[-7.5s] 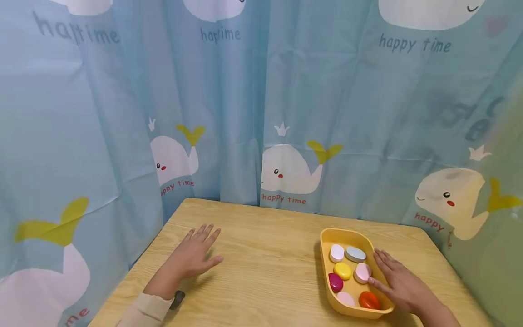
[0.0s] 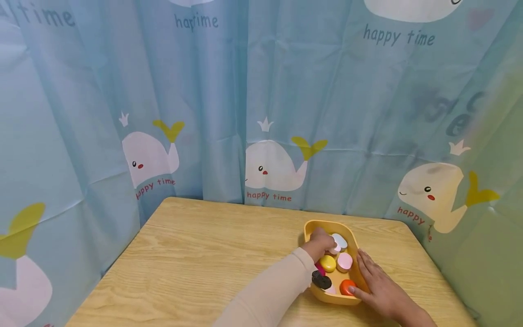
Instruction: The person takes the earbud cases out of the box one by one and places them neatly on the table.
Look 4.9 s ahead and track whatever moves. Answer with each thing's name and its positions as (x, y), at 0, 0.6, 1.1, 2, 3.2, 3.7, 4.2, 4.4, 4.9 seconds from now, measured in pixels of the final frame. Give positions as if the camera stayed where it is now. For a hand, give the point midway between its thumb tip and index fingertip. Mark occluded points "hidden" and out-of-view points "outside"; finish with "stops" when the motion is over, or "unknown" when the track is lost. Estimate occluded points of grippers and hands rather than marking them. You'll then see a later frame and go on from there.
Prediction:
white earbud case: (334, 247) (340, 239) (334, 235) (318, 236) (283, 239) (279, 242) stops
left hand: (333, 246) (339, 238) (336, 236) (320, 234) (285, 239) (281, 241) (277, 243) stops

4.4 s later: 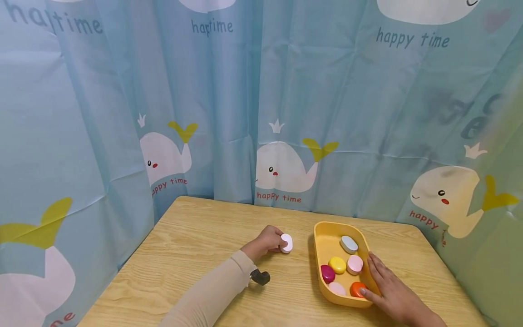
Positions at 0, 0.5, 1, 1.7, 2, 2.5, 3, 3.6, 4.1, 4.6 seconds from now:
left hand: (286, 243) (285, 243) (284, 240) (288, 226) (297, 227) (316, 226) (338, 230) (345, 236) (349, 243) (351, 243)

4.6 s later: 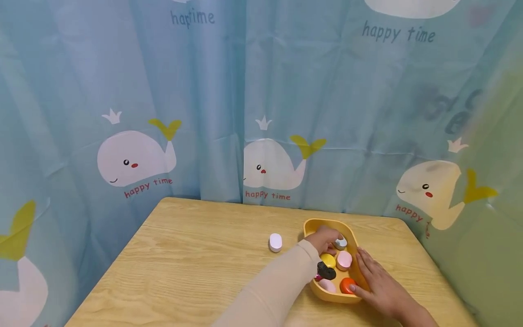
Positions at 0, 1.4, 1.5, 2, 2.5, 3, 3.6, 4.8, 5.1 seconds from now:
light blue earbud case: (340, 243) (343, 243) (343, 243) (343, 240) (342, 237) (336, 234) (314, 228) (284, 229) (277, 230)
left hand: (340, 240) (344, 248) (344, 247) (344, 243) (343, 241) (338, 236) (318, 230) (286, 232) (279, 232)

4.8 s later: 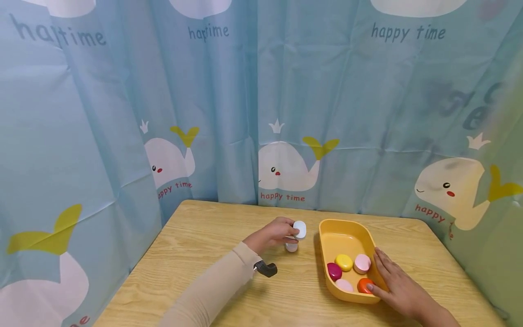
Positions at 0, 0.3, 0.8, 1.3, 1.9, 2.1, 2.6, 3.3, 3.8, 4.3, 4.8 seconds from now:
light blue earbud case: (299, 229) (292, 230) (278, 233) (268, 233) (270, 237) (272, 238) stops
left hand: (301, 232) (294, 232) (279, 235) (269, 234) (271, 237) (273, 238) (274, 240) (273, 241) (272, 235) (289, 230) (311, 234)

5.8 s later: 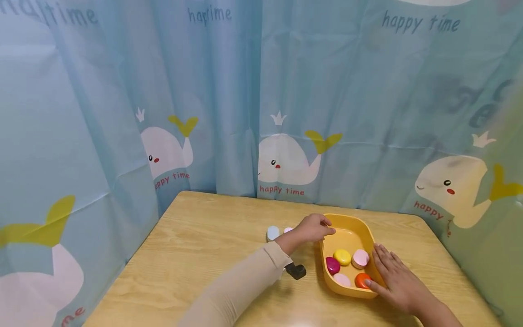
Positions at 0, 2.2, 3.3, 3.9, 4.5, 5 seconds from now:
yellow earbud case: (342, 257) (342, 257) (351, 258) (353, 248) (352, 243) (343, 241)

